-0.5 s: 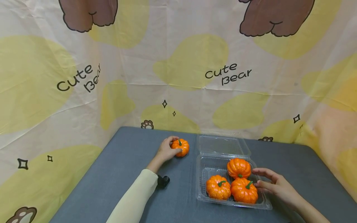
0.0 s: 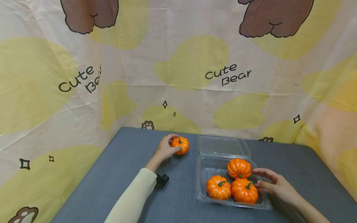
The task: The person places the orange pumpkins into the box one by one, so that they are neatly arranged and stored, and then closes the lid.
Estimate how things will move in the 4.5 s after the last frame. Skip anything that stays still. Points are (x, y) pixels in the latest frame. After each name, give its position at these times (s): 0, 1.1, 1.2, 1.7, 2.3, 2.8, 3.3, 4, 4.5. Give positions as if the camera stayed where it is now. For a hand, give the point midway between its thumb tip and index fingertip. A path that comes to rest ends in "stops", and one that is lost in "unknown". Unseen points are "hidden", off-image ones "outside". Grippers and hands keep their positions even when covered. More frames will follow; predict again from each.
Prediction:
small orange pumpkin: (180, 146) (187, 143) (188, 143) (198, 147) (207, 154) (212, 160) (213, 163) stops
left hand: (178, 142) (185, 141) (186, 141) (196, 146) (206, 154) (211, 161) (213, 164) stops

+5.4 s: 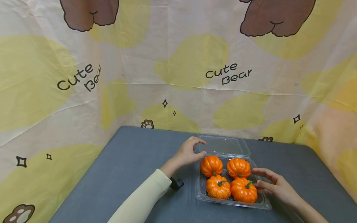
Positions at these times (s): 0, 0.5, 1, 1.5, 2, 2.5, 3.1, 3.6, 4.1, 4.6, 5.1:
left hand: (205, 150) (199, 147) (199, 149) (199, 148) (197, 143) (197, 144) (197, 144) (197, 146) (195, 149) (196, 155) (195, 160)
right hand: (254, 176) (254, 176) (254, 176) (254, 177) (253, 177) (253, 177) (256, 176) (257, 178) (257, 181) (258, 181) (264, 180)

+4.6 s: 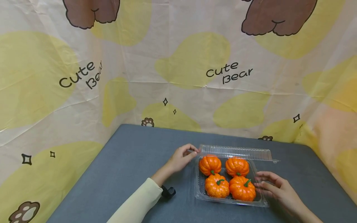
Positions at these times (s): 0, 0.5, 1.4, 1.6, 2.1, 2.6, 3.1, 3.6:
left hand: (196, 153) (195, 159) (195, 171) (195, 176) (196, 185) stops
right hand: (257, 179) (263, 178) (266, 189) stops

